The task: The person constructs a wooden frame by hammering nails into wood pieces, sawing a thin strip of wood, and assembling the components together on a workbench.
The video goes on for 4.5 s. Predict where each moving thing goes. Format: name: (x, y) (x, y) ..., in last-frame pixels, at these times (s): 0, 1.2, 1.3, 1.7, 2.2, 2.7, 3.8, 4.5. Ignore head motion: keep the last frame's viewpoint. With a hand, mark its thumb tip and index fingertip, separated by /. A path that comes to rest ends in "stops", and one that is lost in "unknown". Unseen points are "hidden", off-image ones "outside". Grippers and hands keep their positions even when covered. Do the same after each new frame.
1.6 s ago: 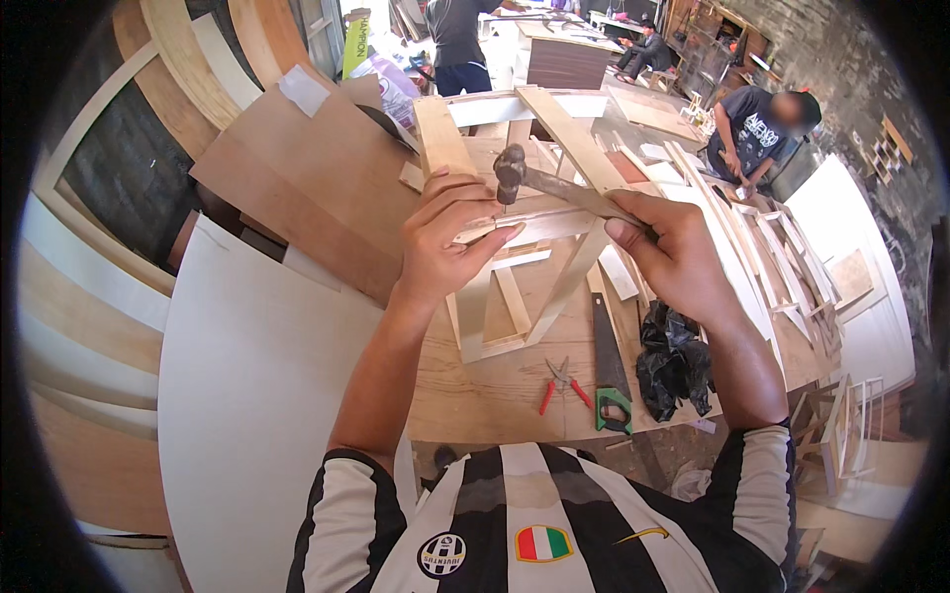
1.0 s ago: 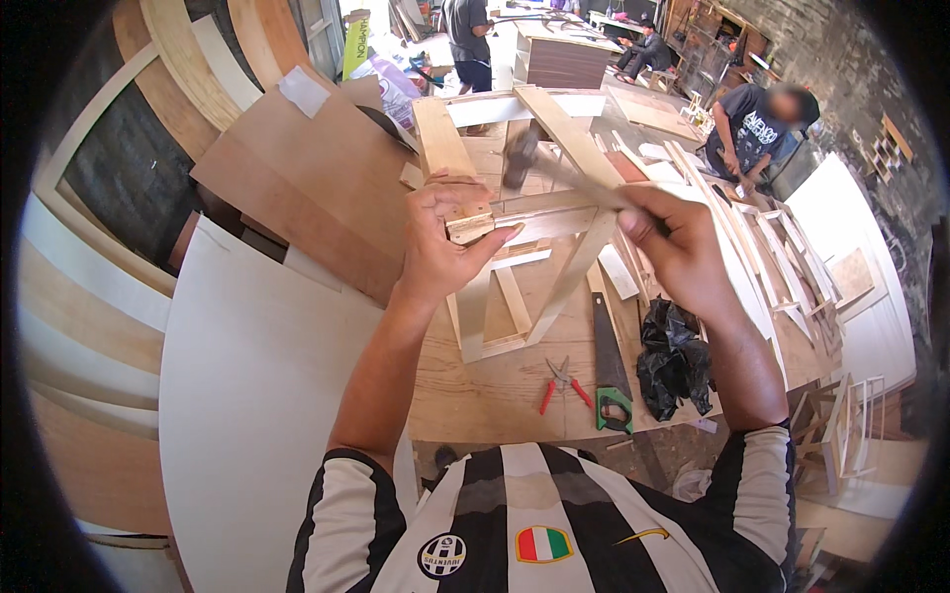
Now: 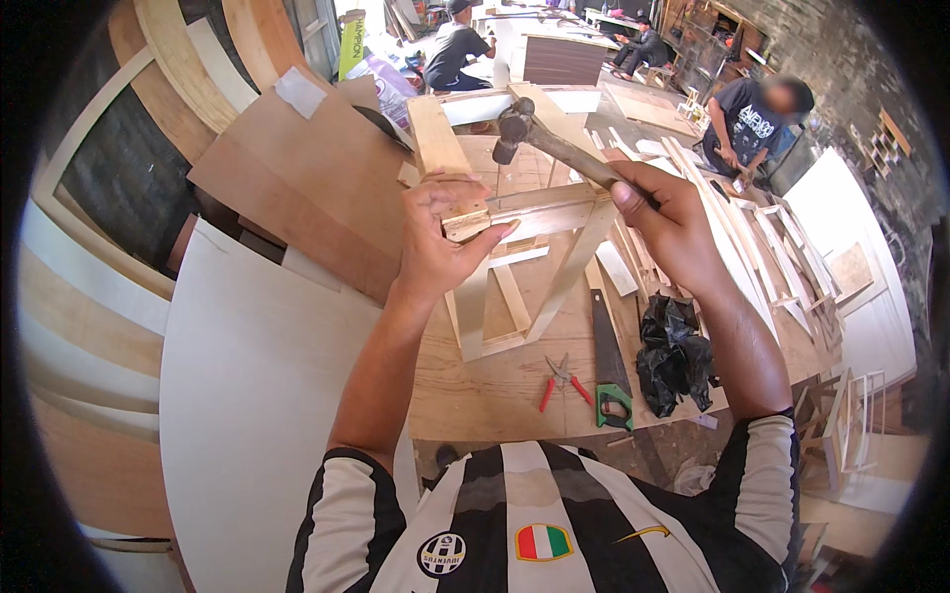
hammer with wooden handle: (566, 154) (557, 182) (573, 140) (555, 182) (558, 182) (558, 181) (572, 150) (571, 152)
right hand: (614, 185)/(608, 174) (606, 209)/(603, 189) (618, 183)/(611, 161) (599, 212)/(597, 193) (607, 209)/(605, 187) (604, 216)/(602, 191) (610, 210)/(602, 189) (614, 206)/(608, 184)

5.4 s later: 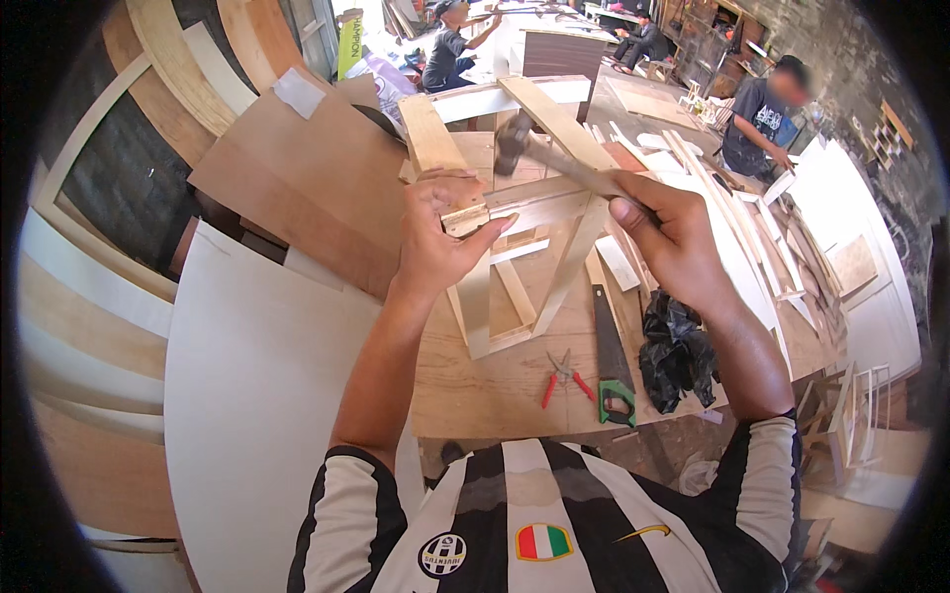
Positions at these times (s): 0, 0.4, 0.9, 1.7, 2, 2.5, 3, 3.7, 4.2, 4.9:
hammer with wooden handle: (566, 166) (562, 175) (627, 174) (606, 321) (607, 327) hidden hidden (632, 318) stops
wooden frame: (515, 211) (514, 211) (515, 204) (512, 207) (508, 206) (509, 195) (498, 199) (524, 182) (511, 184) (516, 196)
left hand: (507, 219)/(458, 190) (510, 221)/(459, 192) (505, 215)/(505, 198) (439, 227)/(422, 186) (368, 168)/(368, 145) (397, 94)/(415, 94) (376, 111)/(399, 107) (385, 202)/(389, 190) (405, 221)/(403, 214) (435, 251)/(433, 249)
right hand: (610, 204)/(607, 177) (609, 207)/(604, 186) (649, 215)/(632, 216) (614, 332)/(617, 338) (620, 341)/(624, 345) (573, 257)/(622, 222) (586, 210)/(615, 178) (598, 226)/(591, 216) (559, 279)/(579, 242) (584, 258)/(590, 235)

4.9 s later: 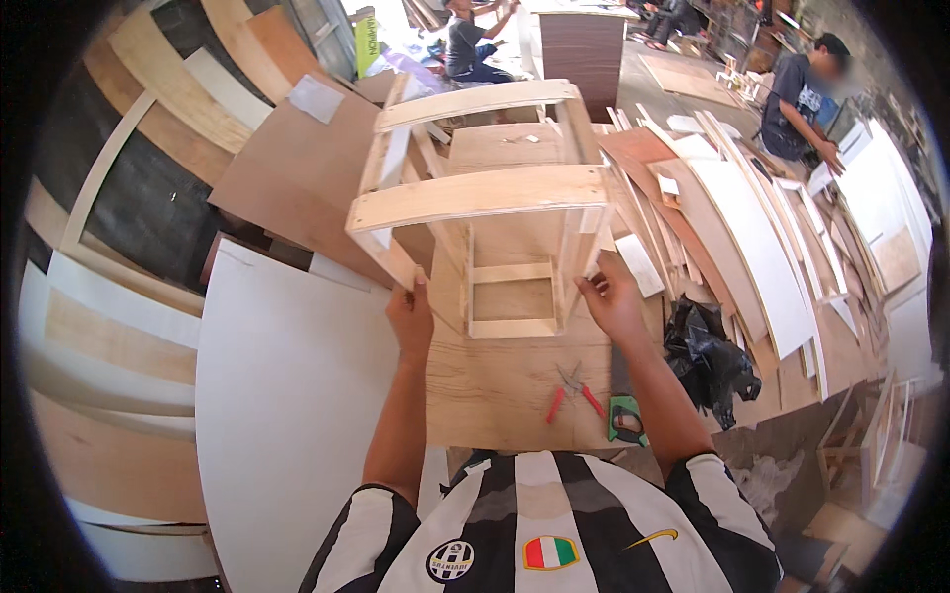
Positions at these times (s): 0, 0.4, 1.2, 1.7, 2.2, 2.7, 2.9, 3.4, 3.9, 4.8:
hand saw with green handle: (623, 388) (623, 388) (623, 388) (623, 388) (625, 366) (623, 362) (621, 362) (655, 346) (656, 358) (656, 358)
left hand: (419, 275)/(420, 272) (436, 298)/(435, 292) (466, 350)/(458, 340) (526, 395)/(525, 386) (550, 391)/(541, 385) (574, 406)/(573, 391) (571, 409)/(573, 391) (566, 410)/(567, 395) (553, 405)/(560, 391) (539, 500)/(545, 493)
right hand: (577, 279)/(584, 252) (581, 283)/(588, 267) (583, 355)/(606, 343) (573, 404)/(585, 395) (623, 381)/(632, 374) (621, 374)/(638, 368) (616, 374)/(632, 367) (662, 352)/(663, 354) (581, 404)/(593, 390) (555, 510)/(569, 509)

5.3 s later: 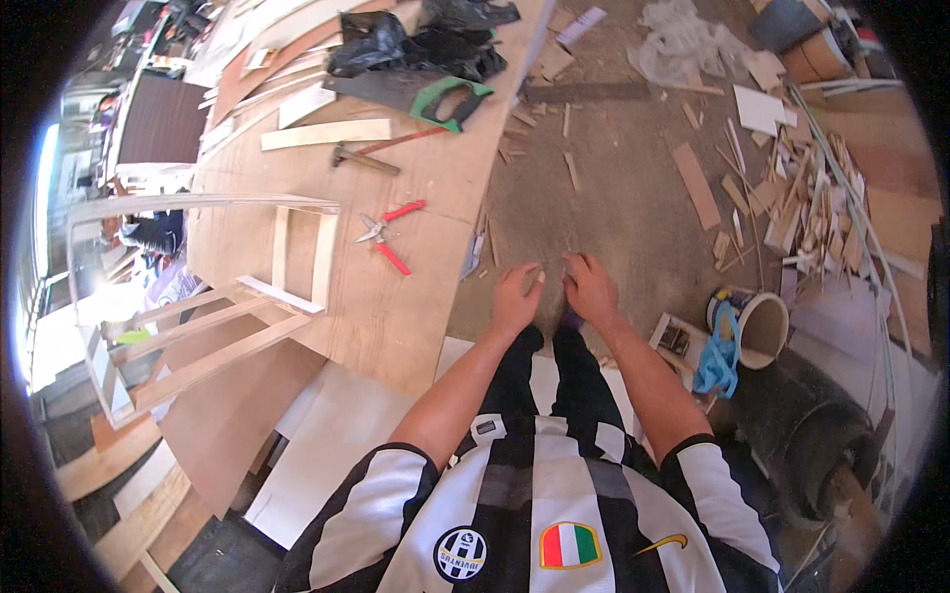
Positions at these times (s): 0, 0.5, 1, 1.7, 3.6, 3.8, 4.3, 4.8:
hand saw with green handle: (404, 95) (404, 95) (406, 88) (401, 89) (219, 242) (219, 242) hidden hidden
short thin wood strip: hidden hidden hidden hidden (236, 311) (211, 318) (130, 352) (97, 403)
left hand: (542, 279)/(536, 266) (423, 188)/(411, 176) (411, 206)/(399, 196) (411, 218)/(404, 214) (215, 311)/(208, 296) (194, 329)/(183, 312) (124, 381)/(101, 371) (99, 407)/(82, 407)
right hand: (566, 278)/(569, 257) (461, 166)/(447, 146) (435, 119)/(431, 113) (410, 110)/(395, 93) (277, 315)/(251, 310) (259, 320)/(230, 318) (175, 324)/(145, 329) (116, 401)/(95, 398)

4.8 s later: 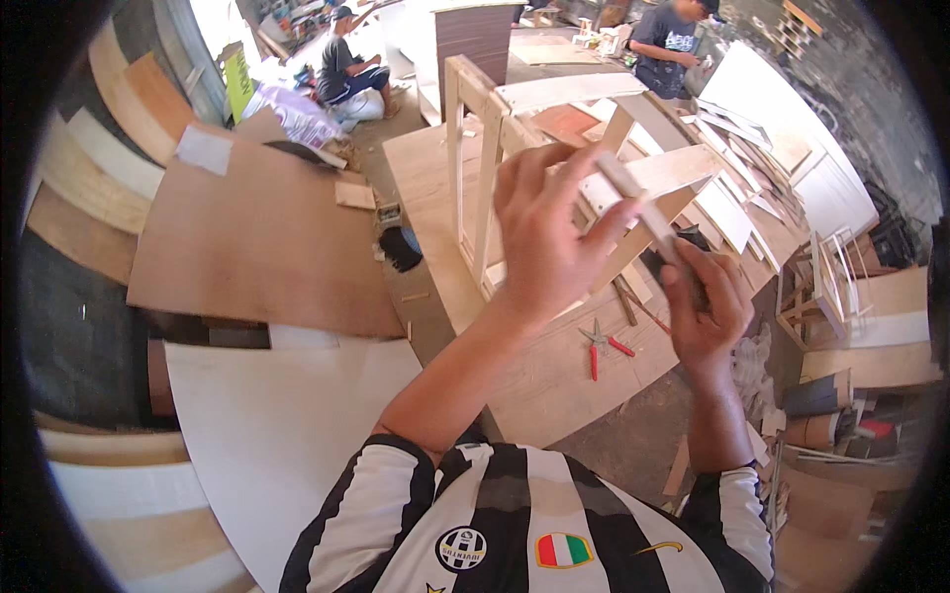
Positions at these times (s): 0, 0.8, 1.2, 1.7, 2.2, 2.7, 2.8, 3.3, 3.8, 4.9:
short thin wood strip: (646, 212) (562, 162) (557, 159) (554, 157) (554, 157) (551, 154) (551, 155) (556, 163) (567, 172) (571, 187)
left hand: (630, 204)/(605, 147) (537, 157)/(512, 126) (536, 156)/(509, 127) (540, 160)/(508, 127) (539, 161)/(507, 130) (537, 158)/(504, 119) (537, 159)/(507, 116) (547, 183)/(532, 132) (551, 180)/(531, 133) (556, 204)/(577, 168)
right hand: (673, 265)/(685, 237) (593, 189)/(598, 173) (590, 193)/(594, 171) (590, 195)/(593, 173) (584, 191)/(587, 172) (576, 192)/(579, 173) (576, 192)/(579, 174) (576, 192)/(581, 168) (593, 226)/(600, 183) (588, 225)/(596, 190)

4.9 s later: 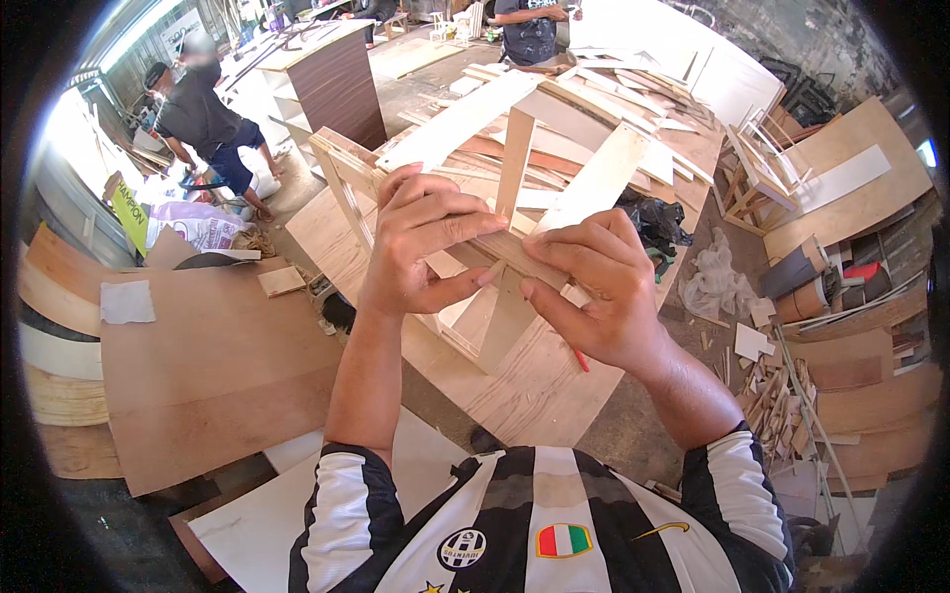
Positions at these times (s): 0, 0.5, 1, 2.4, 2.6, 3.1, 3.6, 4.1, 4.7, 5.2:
hand saw with green handle: (659, 258) (659, 258) (659, 258) (618, 265) (634, 278) (652, 372) (632, 388) (628, 387) (633, 379) (641, 376)
short thin wood strip: (505, 249) (523, 255) (683, 291) (604, 328) (608, 340) (613, 363) (621, 366) (620, 365) (612, 369) (612, 370)
left hand: (495, 270)/(503, 222) (507, 276)/(510, 227) (664, 312)/(669, 276) (609, 324)/(596, 336) (614, 336)/(600, 347) (616, 361)/(598, 363) (619, 362)/(611, 360) (620, 363)/(614, 359) (616, 357)/(601, 357) (618, 357)/(600, 359)
right hand: (539, 285)/(536, 247) (556, 285)/(553, 254) (701, 309)/(705, 286) (650, 293)/(651, 287) (656, 310)/(658, 303) (654, 409)/(660, 404) (623, 422)/(640, 415) (620, 421)/(636, 414) (621, 418)/(639, 405) (638, 409)/(649, 398)

